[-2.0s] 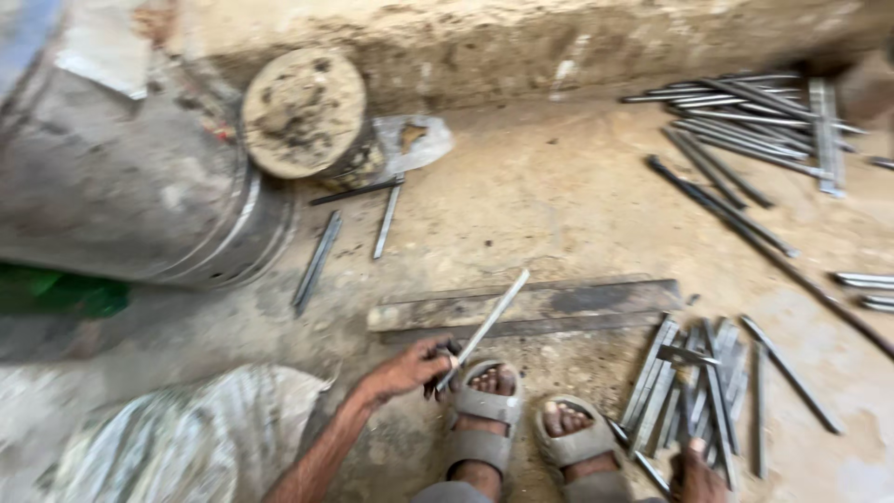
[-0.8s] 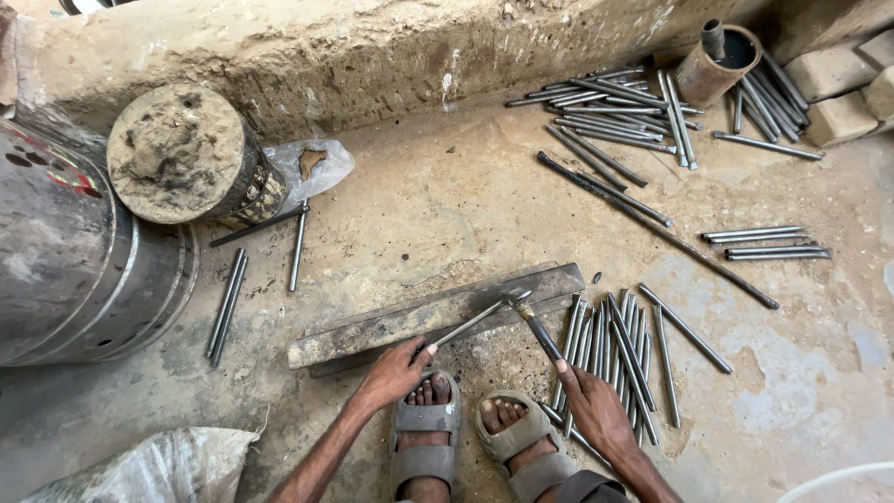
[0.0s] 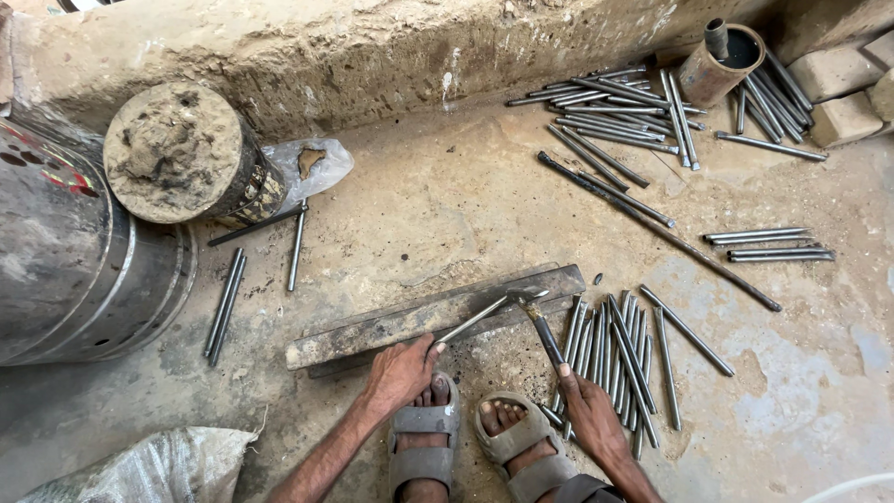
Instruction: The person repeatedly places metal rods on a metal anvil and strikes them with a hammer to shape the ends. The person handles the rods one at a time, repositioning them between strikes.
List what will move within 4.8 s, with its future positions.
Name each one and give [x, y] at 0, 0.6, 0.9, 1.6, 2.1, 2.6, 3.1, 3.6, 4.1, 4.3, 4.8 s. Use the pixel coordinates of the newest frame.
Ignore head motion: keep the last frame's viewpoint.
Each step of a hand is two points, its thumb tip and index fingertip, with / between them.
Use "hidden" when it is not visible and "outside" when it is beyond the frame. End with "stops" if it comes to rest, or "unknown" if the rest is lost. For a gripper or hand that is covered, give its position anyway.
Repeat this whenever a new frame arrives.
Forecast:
hammer with dark handle: [548, 340] [550, 337] [589, 309] [637, 307] [613, 331] [557, 335] [555, 342] [650, 343] [645, 343] [567, 337] [569, 334]
right hand: [569, 375]/[563, 403] [570, 375]/[567, 407] [613, 361]/[598, 387] [648, 371]/[612, 382] [622, 363]/[598, 376] [579, 371]/[573, 405] [576, 382]/[568, 412] [648, 392]/[607, 389] [626, 381]/[600, 383] [590, 365]/[587, 388] [588, 367]/[585, 390]

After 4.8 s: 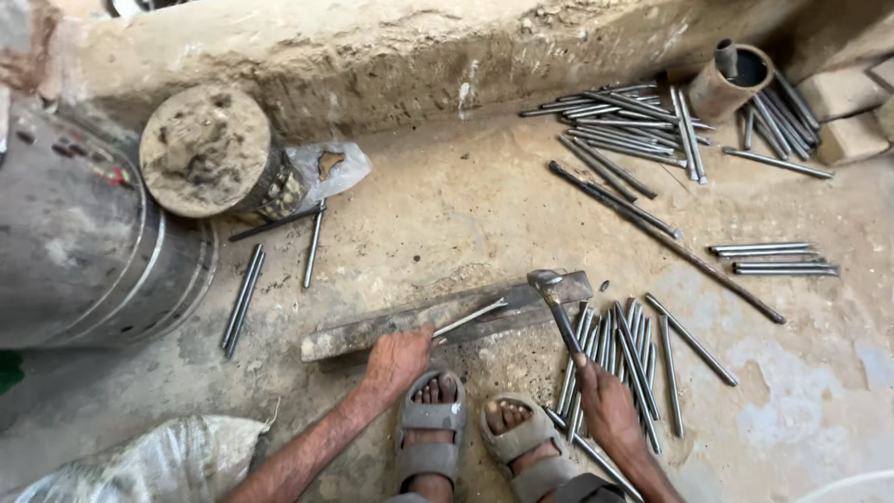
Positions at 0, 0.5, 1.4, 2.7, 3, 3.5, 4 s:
hammer with dark handle: [566, 328] [557, 348] [548, 342] [580, 336] [559, 334] [549, 344] [547, 346]
steel rod with flattened tip: [464, 320] [457, 320] [471, 323] [472, 326] [470, 324] [453, 393] [467, 337]
left hand: [434, 343]/[422, 339] [430, 353]/[423, 332] [422, 349]/[434, 324] [426, 346]/[435, 328] [425, 345]/[437, 323] [442, 398]/[434, 388] [433, 365]/[430, 357]
right hand: [583, 360]/[579, 383] [577, 379]/[573, 413] [566, 369]/[560, 402] [594, 377]/[584, 404] [580, 357]/[577, 387] [570, 373]/[561, 403] [565, 374]/[559, 410]

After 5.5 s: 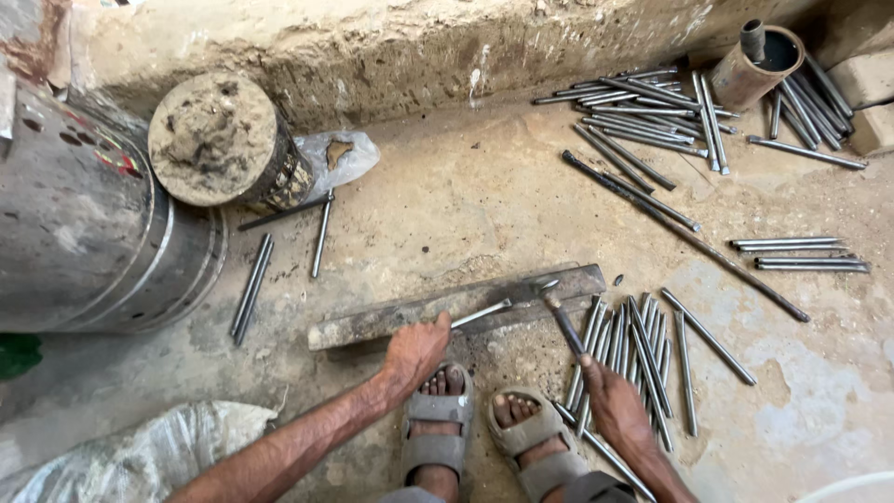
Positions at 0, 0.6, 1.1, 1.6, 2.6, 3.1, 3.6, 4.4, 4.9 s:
steel rod with flattened tip: [471, 317] [470, 318] [466, 362] [469, 369] [476, 343] [477, 317] [480, 314] [449, 381] [457, 384]
left hand: [436, 329]/[431, 327] [433, 336]/[430, 330] [449, 375]/[448, 362] [460, 382]/[459, 382] [460, 361]/[453, 359] [446, 331]/[440, 333] [449, 331]/[443, 328] [453, 381]/[456, 367] [459, 392]/[455, 387]
right hand: [589, 358]/[586, 388] [602, 366]/[590, 388] [584, 360]/[576, 391] [575, 365]/[568, 387] [575, 366]/[571, 397] [585, 363]/[579, 389] [589, 367]/[576, 374] [595, 354]/[594, 372] [582, 350]/[575, 361]

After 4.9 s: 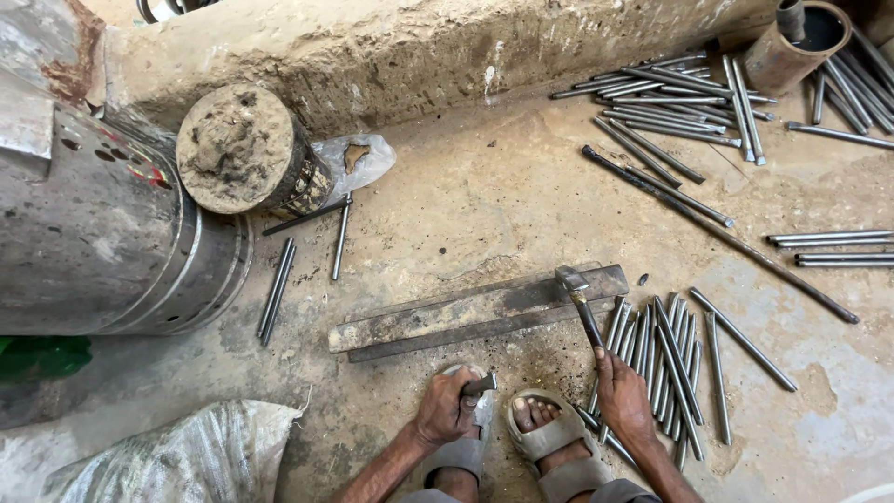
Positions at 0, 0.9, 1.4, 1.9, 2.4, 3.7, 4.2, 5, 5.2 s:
hammer with dark handle: [588, 323] [580, 334] [655, 335] [621, 322] [591, 331] [585, 334] [582, 337] [622, 334] [632, 335]
steel rod with flattened tip: [475, 387] [500, 313] [509, 312] [513, 309] [493, 383] [513, 337] [521, 334] [530, 320] [535, 318]
left hand: [476, 395]/[473, 389] [476, 325]/[468, 322] [478, 325]/[473, 321] [480, 318]/[476, 314] [489, 393]/[483, 386] [503, 369]/[506, 359] [503, 364]/[497, 347] [513, 349]/[503, 348] [513, 350]/[507, 350]
right hand: [605, 352]/[598, 363] [602, 369]/[597, 388] [654, 380]/[628, 386] [636, 360]/[632, 386] [610, 364]/[603, 378] [602, 369]/[592, 394] [592, 376]/[593, 371] [642, 373]/[636, 400] [654, 373]/[657, 406]

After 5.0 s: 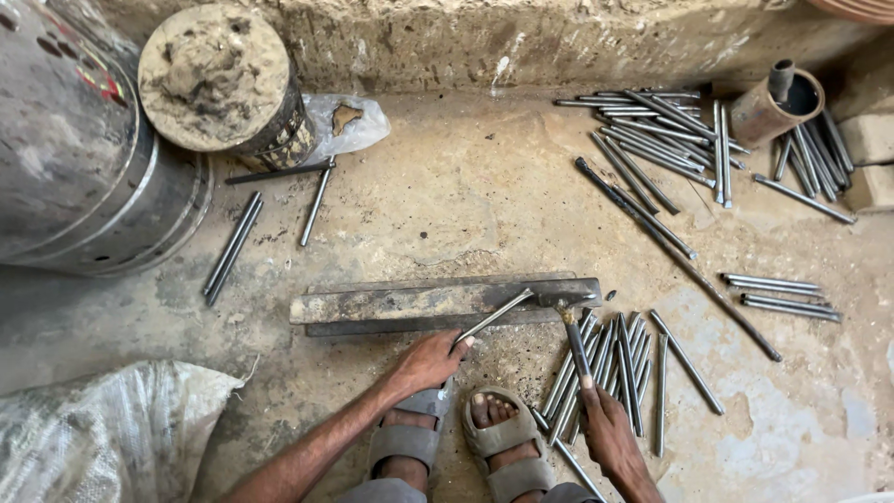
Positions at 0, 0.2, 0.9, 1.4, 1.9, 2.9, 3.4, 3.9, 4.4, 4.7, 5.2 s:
hammer with dark handle: [576, 345] [583, 347] [615, 365] [616, 353] [567, 334] [563, 361] [564, 338] [565, 333] [577, 340] [559, 343] [564, 367]
left hand: [469, 344]/[459, 342] [469, 345]/[463, 344] [468, 343]/[461, 343] [467, 346]/[460, 348] [456, 343]/[444, 335] [443, 330]/[439, 327] [448, 328]/[438, 326] [444, 335]/[439, 330] [456, 331]/[442, 327] [450, 331]/[439, 329] [442, 341]/[434, 328]
right hand: [588, 384]/[577, 408] [598, 385]/[594, 416] [585, 359]/[589, 388] [584, 372]/[593, 393] [556, 366]/[573, 394] [552, 384]/[568, 411] [556, 365]/[564, 386] [556, 366]/[563, 387] [559, 368]/[567, 392] [545, 374]/[553, 395] [550, 396]/[551, 419]

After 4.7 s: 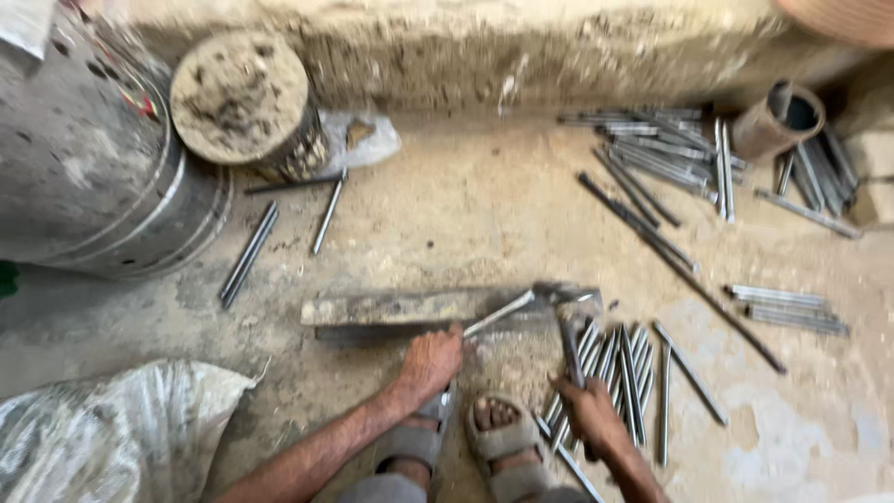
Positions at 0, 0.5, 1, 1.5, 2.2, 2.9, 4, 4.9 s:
hammer with dark handle: [571, 352] [576, 378] [601, 366] [628, 364] [543, 362] [632, 427] [631, 420] [594, 415]
steel rod with flattened tip: [493, 317] [486, 324] [487, 323] [488, 323] [480, 327] [511, 352] [559, 387] [559, 387]
steel rod with flattened tip: [328, 214] [328, 214] [328, 214] [328, 214] [328, 214] [328, 214] [325, 218] [462, 330]
left hand: [460, 339]/[449, 336] [452, 348]/[444, 336] [451, 348]/[441, 338] [449, 345]/[440, 342] [448, 347]/[440, 342] [480, 383]/[477, 381] [325, 245]/[303, 232] [423, 371]/[422, 374]
right hand: [557, 384]/[565, 406] [562, 408]/[563, 432] [573, 391]/[579, 419] [590, 384]/[597, 410] [541, 397]/[541, 414] [602, 447]/[605, 473] [601, 428]/[600, 439] [571, 441]/[577, 468]

